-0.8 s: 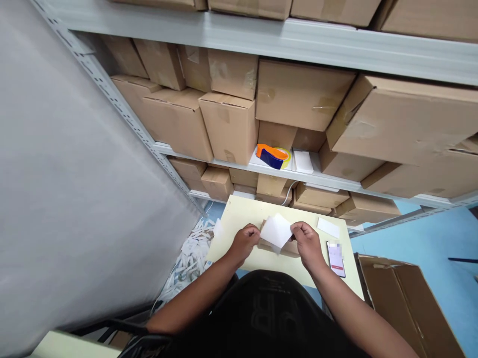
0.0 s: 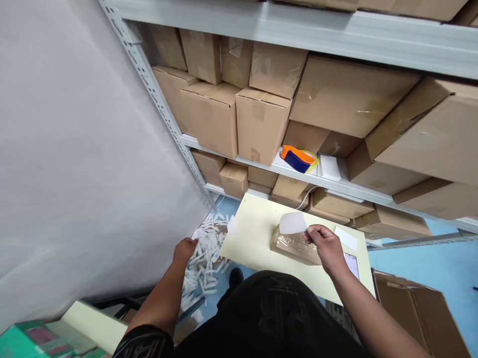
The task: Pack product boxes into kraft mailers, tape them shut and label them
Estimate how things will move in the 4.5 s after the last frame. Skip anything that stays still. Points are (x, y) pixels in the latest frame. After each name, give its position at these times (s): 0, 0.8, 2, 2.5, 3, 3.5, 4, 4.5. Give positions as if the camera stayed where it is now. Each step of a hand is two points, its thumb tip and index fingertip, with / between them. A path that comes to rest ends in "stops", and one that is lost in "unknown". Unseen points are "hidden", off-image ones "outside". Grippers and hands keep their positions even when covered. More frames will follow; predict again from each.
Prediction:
white shipping label: (293, 223) (297, 232) (299, 238) (295, 238) (296, 238) (311, 223) (353, 225) outside
taped kraft mailer box: (296, 246) (296, 246) (298, 242) (296, 240) (298, 240) (312, 225) (354, 227) outside
left hand: (198, 239)/(195, 245) (256, 223)/(256, 227) (288, 235)/(287, 234) (284, 234)/(278, 223) (281, 232)/(279, 233) (291, 217)/(289, 213) (329, 209)/(328, 207) outside/(459, 285)
right hand: (308, 227)/(307, 231) (321, 237)/(317, 237) (314, 238)/(310, 229) (312, 240)/(319, 235) (319, 247)/(313, 246) (339, 235)/(328, 232) (395, 252)/(375, 245) outside

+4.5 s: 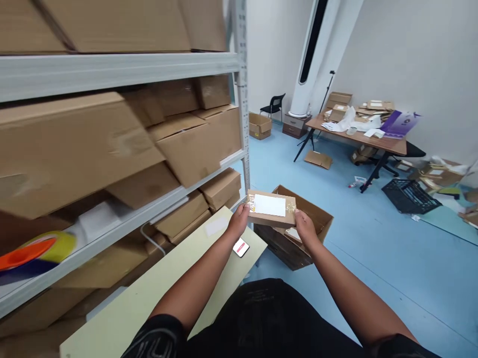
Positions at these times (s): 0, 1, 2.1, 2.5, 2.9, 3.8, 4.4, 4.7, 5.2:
white shipping label: (270, 205) (299, 218) hidden hidden hidden hidden hidden hidden hidden
taped kraft mailer box: (270, 209) (299, 222) hidden hidden hidden hidden hidden hidden hidden
left hand: (247, 204)/(250, 204) (255, 204)/(257, 209) (210, 291)/(214, 291) (207, 332)/(212, 328) outside unknown
right hand: (296, 209)/(290, 210) (299, 214)/(296, 218) (245, 238)/(238, 237) (234, 257)/(229, 258) (191, 332)/(189, 322) outside unknown

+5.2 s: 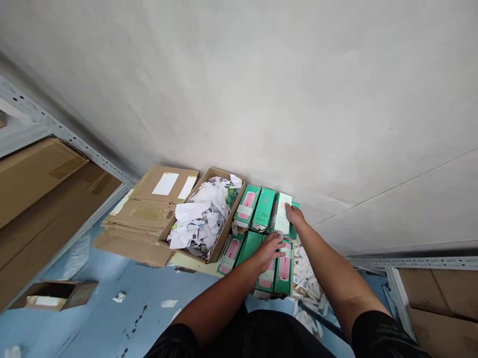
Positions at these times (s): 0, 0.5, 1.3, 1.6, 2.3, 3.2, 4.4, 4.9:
green and white product box: (282, 213) (281, 213) (319, 245) (377, 315) outside outside outside outside
left hand: (282, 237)/(283, 233) (280, 235)/(276, 220) (315, 258)/(305, 241) (365, 332)/(357, 297) outside outside outside outside
right hand: (285, 203)/(284, 209) (281, 210)/(277, 212) (327, 244)/(322, 242) (384, 316)/(377, 300) outside outside outside outside

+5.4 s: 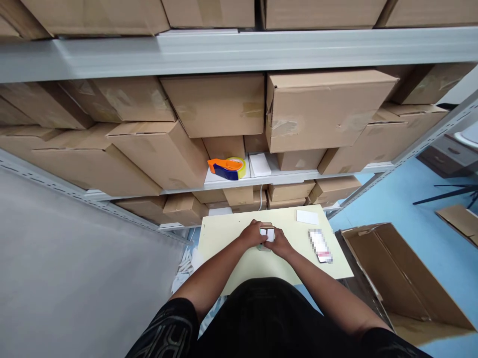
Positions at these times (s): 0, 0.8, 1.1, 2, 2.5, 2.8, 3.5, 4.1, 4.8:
green and white product box: (266, 237) (268, 236) (271, 236) (262, 249) stops
pink bottle with strap: hidden (268, 238) (271, 238) (251, 227) (282, 233) (278, 243) (244, 233) (236, 229) (242, 227)
left hand: (265, 238)/(265, 228) (264, 243)/(264, 238) (270, 247)/(267, 239) (236, 212)/(239, 200) (263, 205)/(264, 197) (259, 217)/(260, 203) (244, 237)/(244, 221) (237, 233)/(239, 218) (237, 220)/(241, 208)
right hand: (265, 243)/(268, 230) (275, 241)/(275, 227) (272, 251)/(272, 229) (289, 241)/(288, 229) (292, 249)/(279, 236) (291, 259)/(274, 246) (247, 262)/(256, 242) (245, 249)/(244, 237) (245, 251)/(250, 231)

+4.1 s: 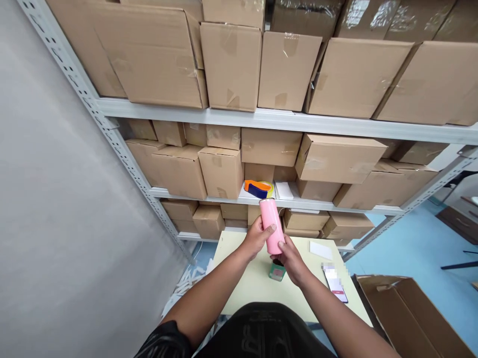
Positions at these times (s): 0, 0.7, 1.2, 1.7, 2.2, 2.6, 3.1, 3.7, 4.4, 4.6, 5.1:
green and white product box: (277, 270) (277, 270) (277, 270) (277, 270) (277, 270) (277, 270) (277, 270) (277, 270) (280, 265) (282, 264) (285, 261)
pink bottle with strap: (272, 227) (276, 226) (272, 223) (266, 221) (267, 223) (266, 230) (266, 229) (292, 236) (286, 236) (285, 242) (291, 248)
left hand: (276, 226)/(274, 220) (276, 217)/(275, 213) (272, 216)/(266, 211) (263, 209)/(267, 210) (265, 214)/(262, 210) (266, 222)/(262, 213) (270, 227)/(265, 219) (286, 237)/(285, 230) (273, 256)/(273, 258) stops
right hand: (279, 241)/(275, 236) (278, 243)/(280, 233) (271, 242)/(279, 226) (275, 234)/(272, 234) (272, 239)/(272, 230) (269, 244)/(271, 230) (280, 236)/(283, 224) (294, 226)/(300, 212) (291, 232)/(298, 222) (289, 238)/(296, 228) (293, 248)/(300, 233)

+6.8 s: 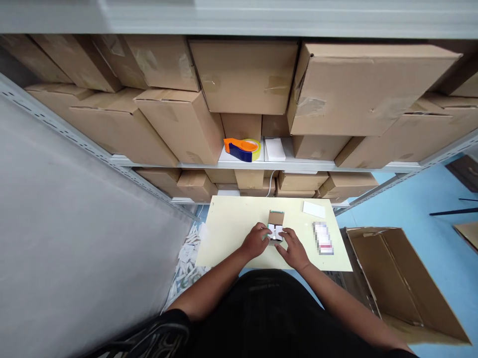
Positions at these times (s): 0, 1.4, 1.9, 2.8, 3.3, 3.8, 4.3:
green and white product box: (275, 232) (273, 237) (231, 210) (226, 202) (226, 202) (226, 202) hidden
left hand: (268, 237)/(272, 232) (269, 249)/(267, 232) (228, 220)/(228, 210) (219, 246)/(218, 244) (235, 290)/(232, 286) outside outside
right hand: (279, 244)/(277, 234) (280, 251)/(276, 234) (237, 226)/(236, 211) (262, 243)/(261, 242) (264, 250)/(264, 250) (221, 315)/(223, 306) outside

